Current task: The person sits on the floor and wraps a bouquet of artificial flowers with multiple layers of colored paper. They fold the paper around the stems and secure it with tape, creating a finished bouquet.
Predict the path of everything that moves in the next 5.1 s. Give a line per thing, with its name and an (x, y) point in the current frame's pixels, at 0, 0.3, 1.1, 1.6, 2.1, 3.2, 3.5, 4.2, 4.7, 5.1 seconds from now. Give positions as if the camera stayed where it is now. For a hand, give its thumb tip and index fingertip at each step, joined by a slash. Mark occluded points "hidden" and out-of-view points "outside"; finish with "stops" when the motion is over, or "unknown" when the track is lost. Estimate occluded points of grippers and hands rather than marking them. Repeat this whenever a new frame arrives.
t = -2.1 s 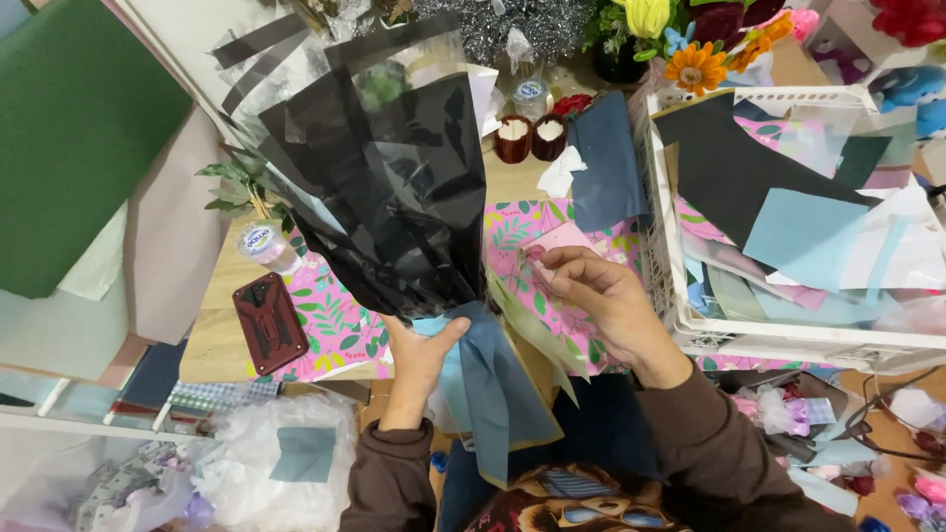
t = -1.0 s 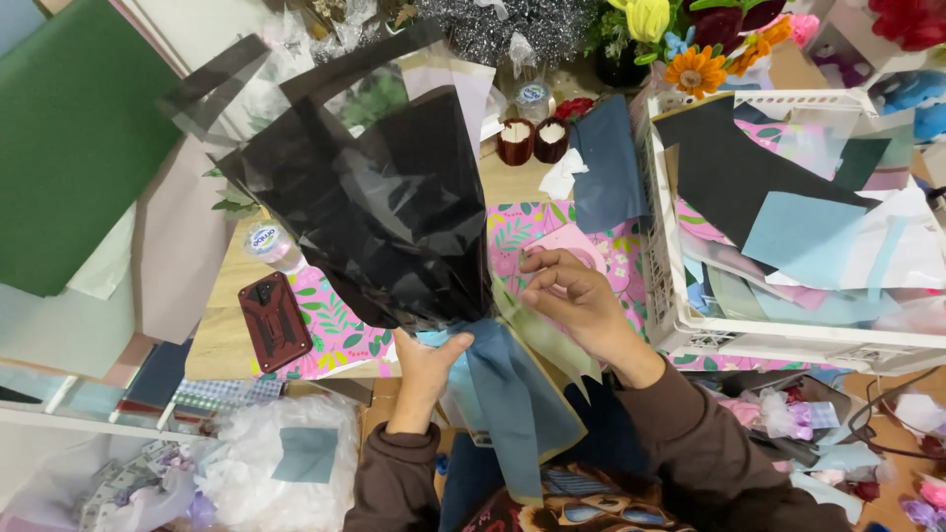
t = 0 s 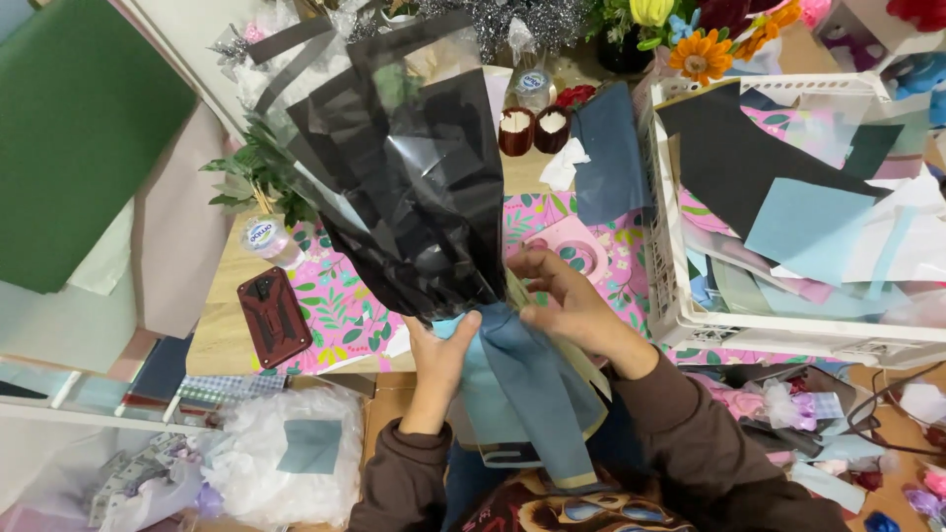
paper-wrapped flower bouquet: (436, 244) (454, 242) (469, 225) (527, 185) (628, 140) (510, 163) (502, 214) (483, 218) (478, 219) (517, 218)
stack of black and pastel paper scraps: (779, 189) (779, 189) (779, 189) (779, 189) (779, 189) (779, 189) (779, 189) (779, 189) (775, 165) (833, 136)
left hand: (482, 309)/(405, 278) (492, 315)/(411, 273) (494, 304)/(434, 259) (483, 270)/(426, 204) (482, 322)/(400, 269) (483, 283)/(453, 220) (467, 286)/(462, 245) (432, 259)/(450, 263) (456, 303)/(434, 257) (540, 316)/(503, 252)
right hand: (515, 318)/(511, 263) (506, 304)/(518, 260) (527, 303)/(533, 265) (549, 285)/(558, 225) (583, 244)/(619, 193) (555, 245)/(552, 193) (513, 294)/(525, 239) (668, 236)/(653, 220) (755, 214)/(736, 201) (883, 179)/(915, 110)

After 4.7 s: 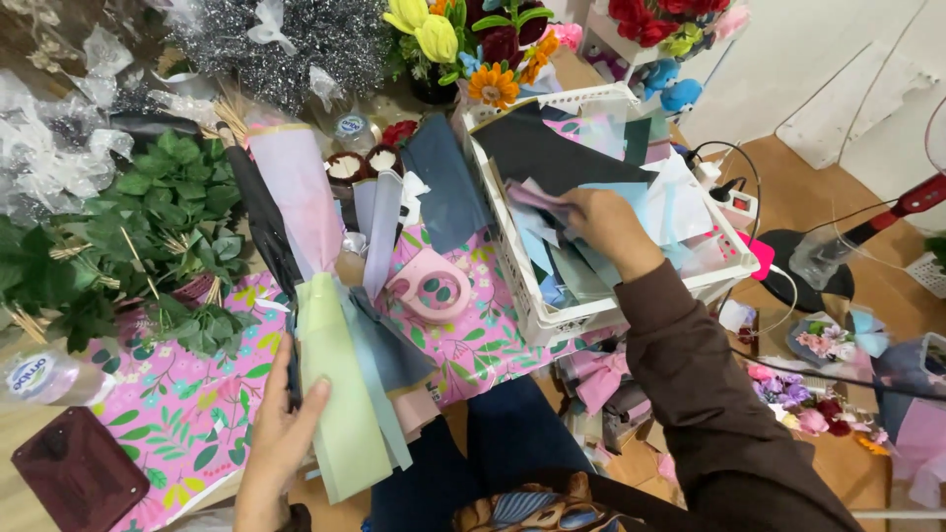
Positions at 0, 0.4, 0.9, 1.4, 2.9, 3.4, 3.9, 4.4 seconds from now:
paper-wrapped flower bouquet: (325, 281) (361, 273) (338, 275) (321, 281) (308, 292) (308, 302) stops
dark blue paper sheet: hidden hidden hidden (589, 102) (615, 87) (604, 131) (551, 231) (573, 276)
green paper sheet: hidden hidden hidden hidden (559, 132) (541, 131) (490, 219) (518, 270)
stack of black and pastel paper scraps: (576, 170) (607, 142) (599, 166) (612, 155) (605, 195) (570, 181) stops
left hand: (322, 380)/(285, 335) (414, 367)/(360, 311) (382, 383)/(338, 335) (372, 389)/(327, 350) (360, 409)/(327, 373) (554, 435)/(531, 387) (541, 321)/(535, 316) (569, 332)/(568, 358)
right hand: (575, 213)/(558, 204) (651, 168)/(653, 113) (528, 211)/(548, 196) (625, 144)/(636, 160) (661, 103)/(650, 93) (637, 143)/(631, 144) (580, 357)/(624, 248) (608, 334)/(606, 326)

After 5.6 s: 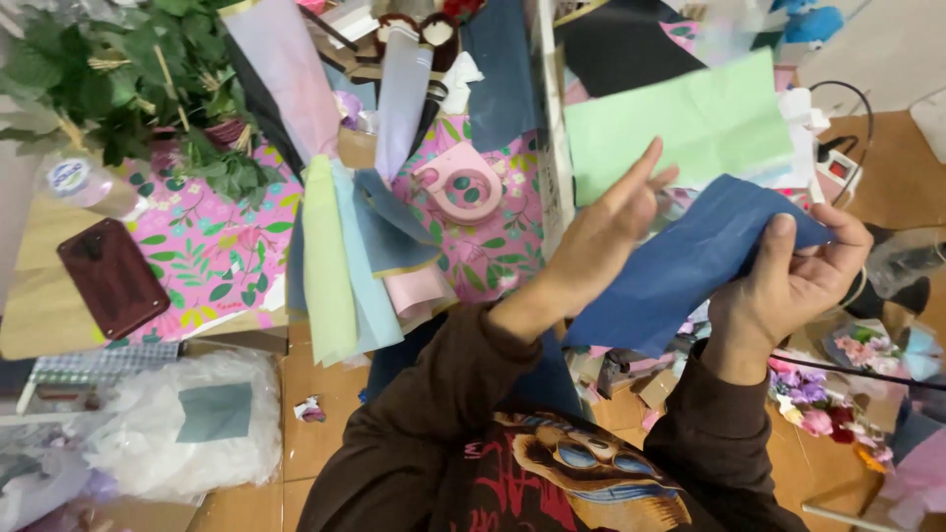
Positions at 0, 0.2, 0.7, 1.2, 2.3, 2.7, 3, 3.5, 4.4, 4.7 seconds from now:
dark blue paper sheet: (695, 263) (581, 269) (429, 259) (474, 300) (445, 365) (432, 390) (325, 398) (272, 287) (274, 252) (303, 249)
left hand: (642, 194)/(658, 136) (555, 263)/(575, 227) (413, 269)/(387, 209) (463, 298)/(473, 235) (448, 295)/(459, 292) (445, 323)/(444, 317) (332, 312)/(333, 311) (285, 223)/(281, 223) (303, 174)/(296, 171) (322, 175)/(313, 174)
right hand: (791, 218)/(815, 213) (637, 207)/(699, 163) (445, 273)/(494, 168) (469, 381)/(496, 270) (472, 289)/(476, 269) (475, 292)/(468, 285) (469, 216)/(461, 196) (347, 178)/(373, 176) (356, 184)/(359, 157) (299, 160)/(296, 143)

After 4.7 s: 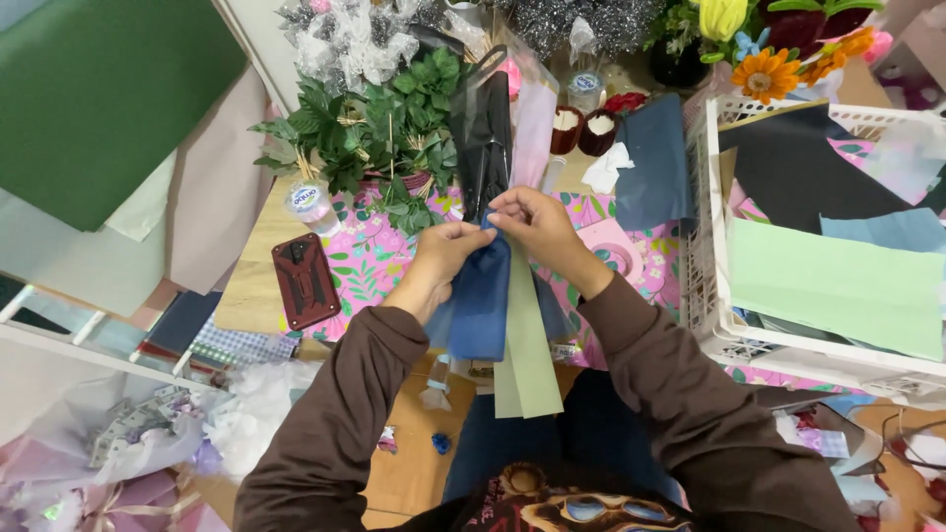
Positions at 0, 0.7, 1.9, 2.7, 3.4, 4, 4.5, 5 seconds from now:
paper-wrapped flower bouquet: (503, 214) (508, 218) (493, 221) stops
pink tape dispenser: (610, 253) (610, 253) (529, 212) (507, 208) (506, 207) (506, 209) (510, 211) (503, 208)
dark blue paper sheet: (480, 293) (514, 300) (498, 302) (496, 287) (502, 285) stops
left hand: (493, 233)/(484, 231) (514, 256)/(505, 241) (506, 263)/(498, 248) (473, 235)/(481, 231) (479, 227)/(479, 228) (457, 213)/(455, 207) (469, 247)/(468, 241) (512, 252)/(491, 248)
right hand: (490, 219)/(489, 205) (518, 219)/(518, 205) (514, 207)/(512, 197) (483, 210)/(497, 203) (483, 211)/(500, 204) (486, 213)/(505, 206) stops

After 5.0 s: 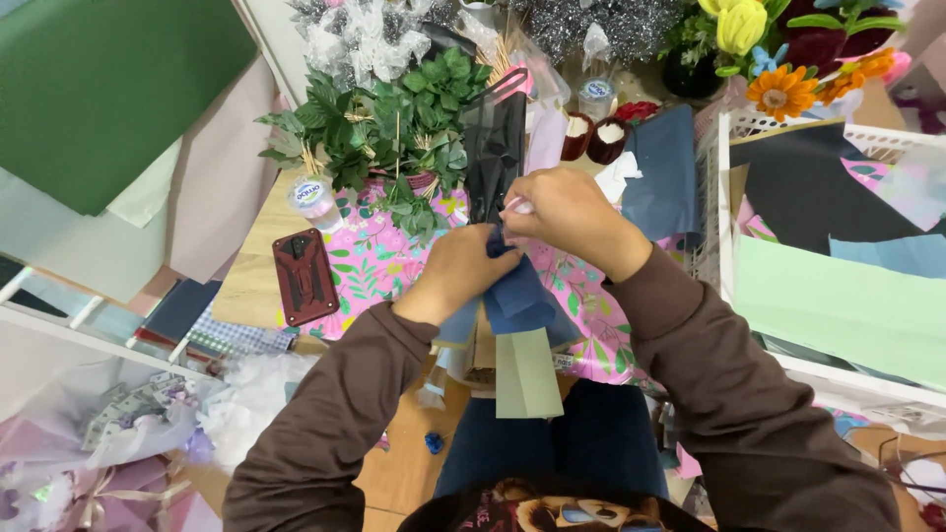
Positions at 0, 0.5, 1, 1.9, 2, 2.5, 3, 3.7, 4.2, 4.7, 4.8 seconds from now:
paper-wrapped flower bouquet: (506, 229) (516, 240) (515, 235) (503, 241) (499, 239) (494, 236) (492, 241) (490, 240) (491, 240) (476, 241) (474, 242)
pink tape dispenser: (517, 211) (517, 214) (542, 217) (528, 233) (527, 234) (521, 241) (561, 240) (558, 250) (547, 258) (572, 236) (575, 232)
dark blue paper sheet: (517, 293) (534, 322) (541, 327) (484, 331) (471, 335) (468, 300) hidden hidden hidden (428, 295) hidden
left hand: (523, 256)/(501, 251) (534, 266)/(499, 248) (522, 265)/(496, 245) (492, 261)/(477, 244) (501, 254)/(473, 246) (477, 265)/(488, 236) (470, 269)/(485, 234) (475, 272)/(493, 232) (474, 273)/(491, 231) (462, 274)/(478, 237) (457, 278)/(476, 237)
right hand: (501, 219)/(519, 210) (503, 214)/(508, 205) (526, 219)/(528, 209) (511, 255)/(509, 251) (502, 253)/(510, 250) (506, 252)/(521, 227) (551, 238)/(564, 215) (566, 227)/(572, 214) (573, 225)/(578, 218) (610, 203)/(599, 210) (620, 198)/(624, 193)

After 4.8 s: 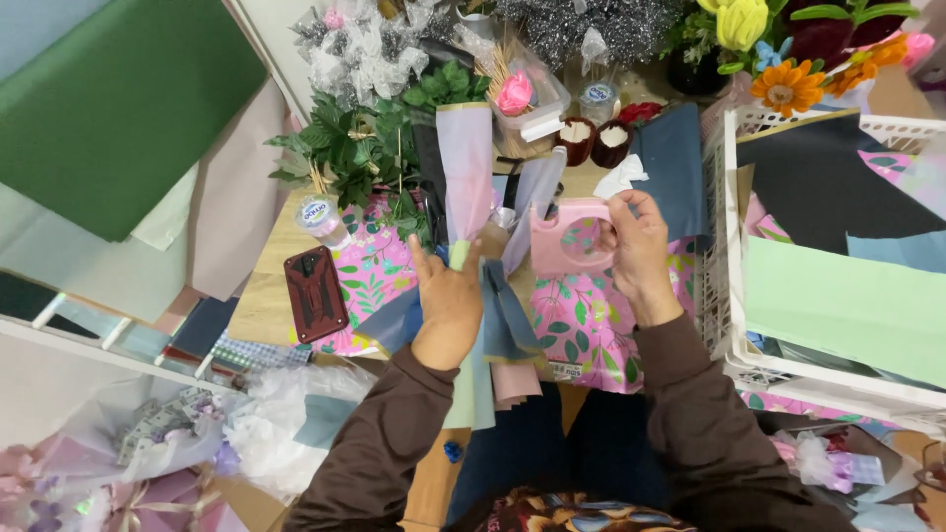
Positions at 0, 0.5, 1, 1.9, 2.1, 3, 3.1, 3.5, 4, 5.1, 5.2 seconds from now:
paper-wrapped flower bouquet: (467, 251) (472, 243) (474, 244) (514, 207) (574, 143) (703, 116) (702, 114) (691, 119) (654, 146) (512, 186) (464, 176)
pink tape dispenser: (571, 236) (601, 276) (614, 276) (614, 276) hidden hidden hidden hidden hidden hidden hidden
dark blue paper sheet: hidden hidden hidden (441, 316) (485, 288) (505, 224) (497, 232) (516, 220) (501, 237) hidden hidden
left hand: (454, 287)/(472, 246) (446, 273)/(449, 226) (453, 270)/(447, 229) (477, 318)/(421, 261) (513, 284)/(471, 194) (466, 280)/(444, 254) (451, 274)/(443, 247) (537, 328)/(520, 302) (484, 308)/(441, 267) (558, 263)/(434, 197) (516, 250)/(417, 205)
right hand: (615, 200)/(619, 195) (639, 244)/(634, 238) (463, 251)/(495, 229) (547, 297)/(564, 256) (594, 226)/(636, 182) (694, 194)/(729, 148) (688, 196)/(714, 158) (679, 201)/(714, 168) (641, 227)/(686, 190) (588, 273)/(598, 206) (625, 273)/(625, 239)

